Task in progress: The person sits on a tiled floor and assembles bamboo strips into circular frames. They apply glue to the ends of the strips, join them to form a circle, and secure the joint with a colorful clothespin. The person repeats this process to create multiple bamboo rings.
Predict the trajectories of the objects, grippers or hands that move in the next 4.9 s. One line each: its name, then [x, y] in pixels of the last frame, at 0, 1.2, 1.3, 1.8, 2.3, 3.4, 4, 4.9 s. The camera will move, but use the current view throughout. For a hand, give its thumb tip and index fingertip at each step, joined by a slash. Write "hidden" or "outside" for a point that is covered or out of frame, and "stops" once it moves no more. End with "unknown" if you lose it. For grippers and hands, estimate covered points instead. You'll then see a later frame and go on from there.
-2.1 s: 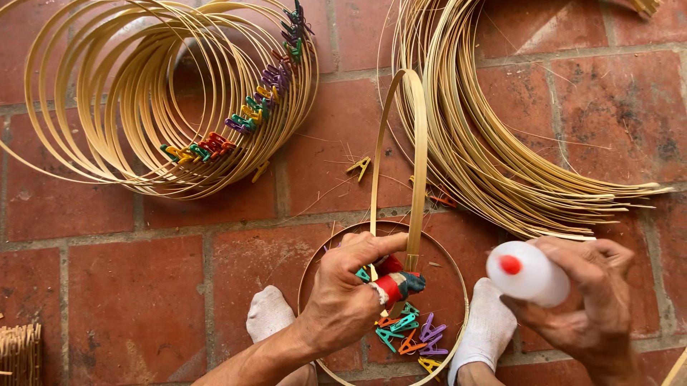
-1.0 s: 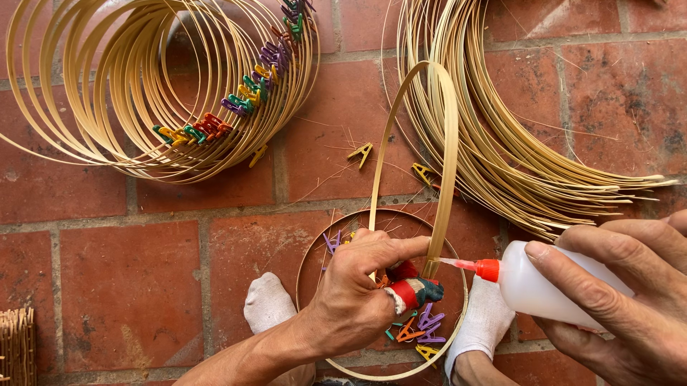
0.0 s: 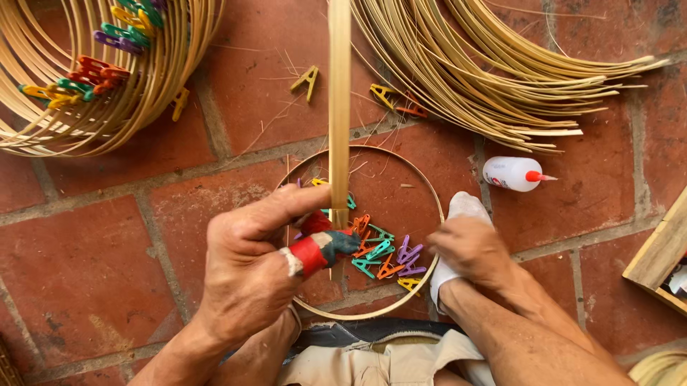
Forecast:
bamboo strip hoop: [339, 118] [374, 109] [371, 108] [380, 129] [401, 173] outside outside hidden
purple clothespin: [408, 251] [396, 245] [393, 244] [407, 241] [439, 274] [218, 153] hidden hidden
green clothespin: hidden hidden hidden hidden [584, 239] outside [29, 108] [26, 106]
left hand: [338, 247]/[338, 196] [340, 265]/[358, 223] [338, 263]/[355, 221] [363, 262]/[369, 216] [382, 288]/[403, 212] [68, 220]/[54, 197] [31, 116]/[35, 106] [358, 115]/[367, 115]
right hand: [441, 247]/[444, 241] [410, 217]/[397, 199] [388, 221]/[382, 211] [394, 237]/[385, 224] [552, 228]/[556, 162] [458, 150]/[458, 117] [433, 165]/[427, 158] [410, 156]/[411, 148]

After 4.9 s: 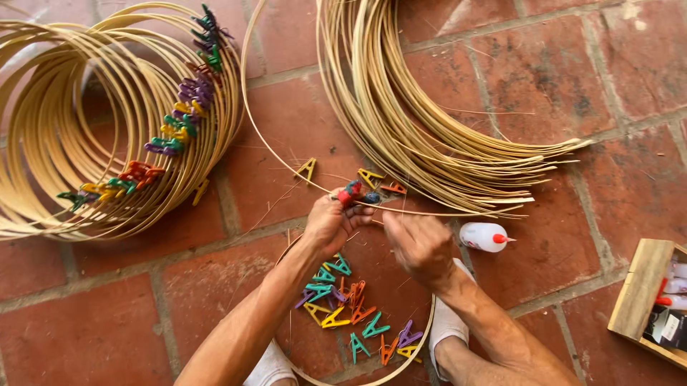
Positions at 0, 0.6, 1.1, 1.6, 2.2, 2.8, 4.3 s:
bamboo strip hoop: [274, 155] outside outside [335, 371] [352, 376] [355, 385] [355, 384]
left hand: [349, 192]/[357, 192] [220, 218]/[212, 202] [239, 227]/[231, 211] [233, 228]/[225, 201] [270, 225]/[270, 208] [333, 233]/[337, 220] [296, 196]/[306, 184]
right hand: [395, 226]/[396, 219] [452, 237]/[453, 223] [411, 236]/[408, 215] [413, 227]/[411, 213] [396, 232]/[393, 223] [378, 238]/[375, 230] [412, 214]/[407, 214]

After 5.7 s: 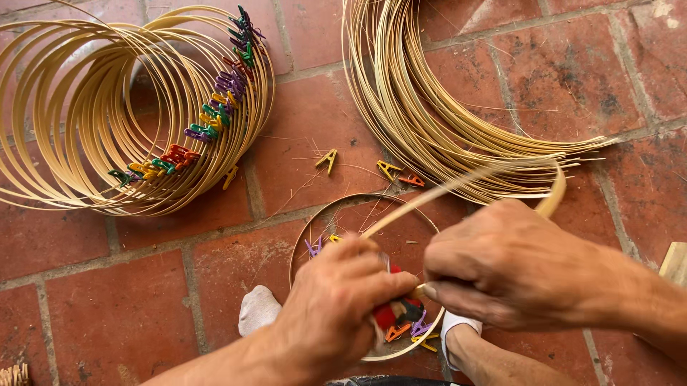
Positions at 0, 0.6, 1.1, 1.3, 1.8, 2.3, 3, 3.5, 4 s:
white glue bottle with red nozzle: [503, 230] [503, 230] [503, 230] [503, 230] [516, 231] [470, 254] [482, 256] [508, 229] [518, 250]
bamboo strip hoop: [462, 209] [368, 154] [344, 163] [319, 182] [340, 189] [339, 192] [345, 197] [336, 182] [342, 185]
left hand: [389, 303]/[413, 278] [393, 254]/[394, 245] [366, 256]/[363, 246] [349, 268]/[350, 260] [370, 289]/[365, 238] [383, 290]/[376, 236] [388, 292]/[388, 240] [368, 282]/[368, 237] [364, 290]/[363, 244]
right hand: [435, 294]/[463, 286] [407, 263]/[425, 251] [455, 272]/[457, 264] [489, 253]/[516, 238] [499, 245]/[533, 205] [456, 290]/[462, 221] [445, 306]/[434, 269] [492, 241]/[519, 209] [473, 297]/[473, 291]

